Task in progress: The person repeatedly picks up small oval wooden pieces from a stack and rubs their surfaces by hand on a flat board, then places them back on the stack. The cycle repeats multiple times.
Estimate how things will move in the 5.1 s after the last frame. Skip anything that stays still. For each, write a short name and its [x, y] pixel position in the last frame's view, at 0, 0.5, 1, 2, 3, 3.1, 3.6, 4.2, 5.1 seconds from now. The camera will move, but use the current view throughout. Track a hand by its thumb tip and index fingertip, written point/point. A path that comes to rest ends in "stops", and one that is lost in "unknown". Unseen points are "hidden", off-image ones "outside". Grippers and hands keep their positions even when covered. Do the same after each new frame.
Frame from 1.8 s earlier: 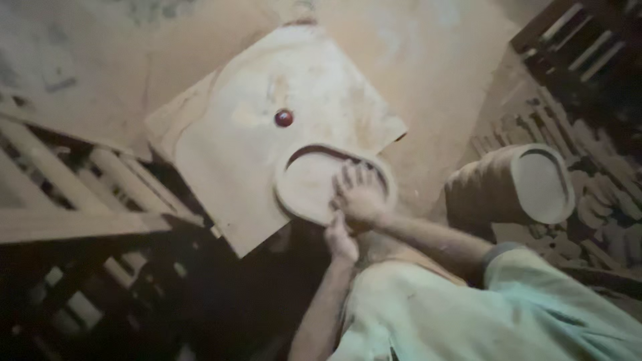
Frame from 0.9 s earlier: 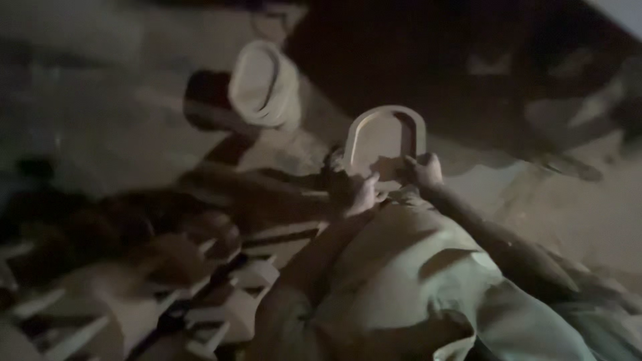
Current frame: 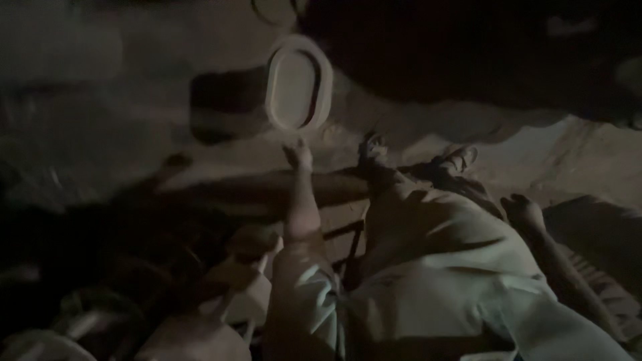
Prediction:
oval wooden tray: hidden hidden hidden outside outside outside outside [617, 171] [617, 171]
left hand: [299, 129]/[276, 139] [414, 148]/[407, 129] [478, 159]/[468, 136] [628, 161]/[638, 145] [586, 176]/[585, 159] [593, 175]/[593, 158] [567, 168]/[557, 150] [575, 179]/[583, 165] outside
right hand: [495, 196]/[508, 192] [507, 240]/[510, 244] [637, 264]/outside outside outside outside outside outside outside

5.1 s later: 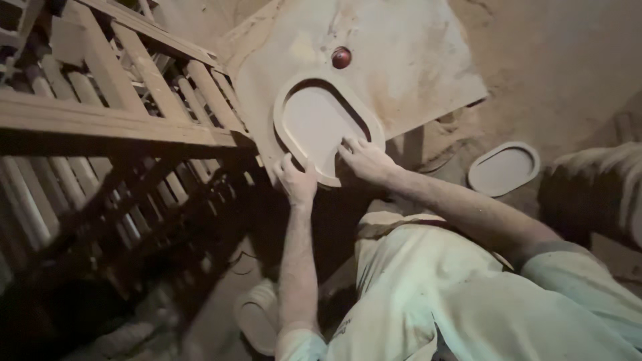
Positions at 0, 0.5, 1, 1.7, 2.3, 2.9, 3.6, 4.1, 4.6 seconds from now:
oval wooden tray: [327, 127] [325, 124] [318, 112] [313, 107] [307, 110] [303, 121] [319, 126] [319, 116] [315, 125]
left hand: [308, 160]/[290, 155] [306, 148]/[303, 142] [301, 141]/[295, 134] [300, 138]/[293, 130] [306, 142]/[299, 136] [313, 147]/[303, 150] [313, 157]/[303, 148] [290, 119]/[297, 86] [288, 130]/[284, 104]
right hand: [343, 171]/[338, 146] [312, 141]/[321, 108] [306, 126]/[316, 93] [301, 118]/[307, 84] [301, 124]/[294, 88] [300, 135]/[284, 105] [313, 139]/[319, 106] [312, 129]/[317, 95] [309, 138]/[305, 102]

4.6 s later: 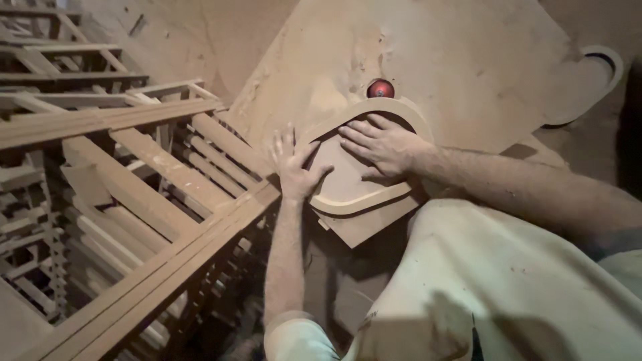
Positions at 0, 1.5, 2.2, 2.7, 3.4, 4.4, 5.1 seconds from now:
oval wooden tray: [361, 156] [378, 171] [392, 162] [387, 167] [398, 172] [406, 168] [399, 156]
left hand: [332, 169]/[316, 143] [368, 204]/[343, 201] [383, 197]/[353, 190] [399, 209]/[373, 163] [433, 209]/[391, 177] [458, 179]/[407, 176] [433, 174]/[389, 169]
right hand: [363, 178]/[343, 139] [399, 185]/[349, 180] [379, 183]/[366, 133] [378, 183]/[353, 146] [401, 193]/[358, 165] [423, 186]/[367, 183] [404, 182]/[362, 171]

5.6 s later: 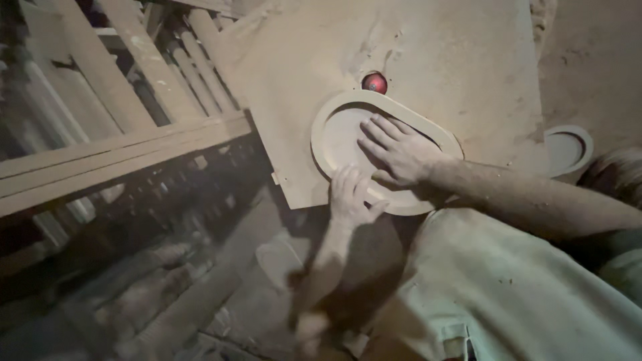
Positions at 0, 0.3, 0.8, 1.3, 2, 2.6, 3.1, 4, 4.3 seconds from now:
oval wooden tray: [385, 152] [376, 152] [364, 150] [354, 149] [342, 151] [339, 151] [337, 145] [350, 146] [349, 151]
left hand: [390, 199]/[369, 171] [379, 191]/[359, 182] [372, 186]/[350, 182] [363, 183]/[343, 178] [359, 187]/[340, 185] [370, 174]/[355, 179] [362, 166]/[355, 166] [323, 174]/[334, 123] [321, 179]/[330, 129]
right hand: [377, 177]/[363, 137] [367, 173]/[351, 134] [355, 168]/[339, 129] [341, 162]/[326, 128] [333, 164]/[312, 134] [346, 176]/[315, 154] [329, 154]/[313, 144] [340, 162]/[337, 115] [341, 167]/[334, 120]

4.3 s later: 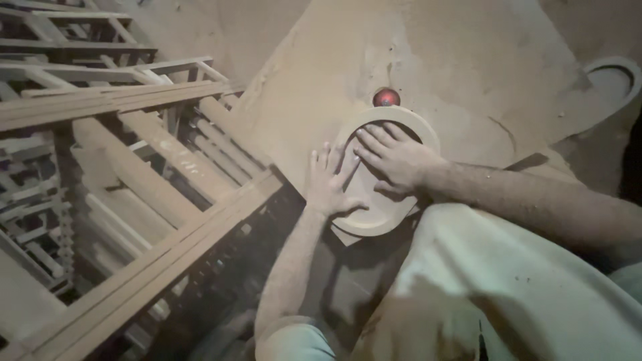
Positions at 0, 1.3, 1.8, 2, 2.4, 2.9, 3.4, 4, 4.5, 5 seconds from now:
oval wooden tray: [382, 170] [388, 173] [382, 165] [382, 163] [386, 165] [388, 168] [393, 170] [396, 159] [379, 161] [340, 150]
left hand: [364, 207]/[356, 157] [414, 205]/[364, 175] [405, 191]/[357, 166] [386, 207]/[360, 167] [380, 211]/[373, 208] [397, 216]/[390, 216] [418, 213]/[410, 214] [420, 202]/[411, 204] [410, 194]/[402, 199] [374, 178]/[367, 183]
right hand: [380, 189]/[358, 147] [389, 179]/[350, 165] [370, 174]/[354, 144] [368, 175]/[355, 144] [374, 179]/[357, 146] [379, 185]/[354, 150] [384, 184]/[353, 155] [380, 175]/[359, 146] [368, 176]/[346, 148] [332, 159]/[311, 142]

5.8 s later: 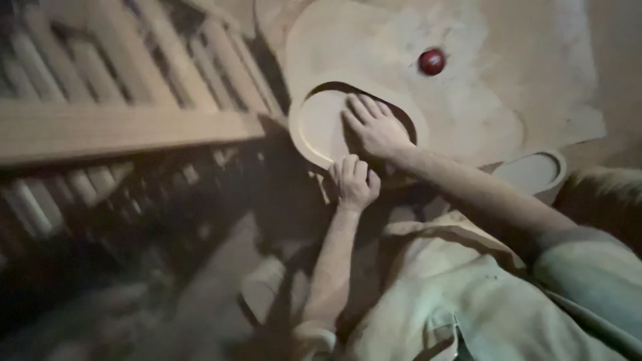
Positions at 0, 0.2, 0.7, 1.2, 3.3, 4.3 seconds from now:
oval wooden tray: [358, 130] [355, 165] [344, 263] [289, 294] hidden hidden
oval wooden tray: [529, 172] [529, 172] [529, 172] [529, 172] [541, 173] [389, 161]
left hand: [371, 170]/[363, 164] [351, 209]/[324, 212] [354, 288]/[346, 281] [293, 333]/[293, 333] unknown
right hand: [361, 134]/[347, 108] [378, 172]/[361, 149] [391, 255]/[369, 250] [462, 258]/[464, 237] [514, 178]/[514, 182] [428, 238]/[420, 224]

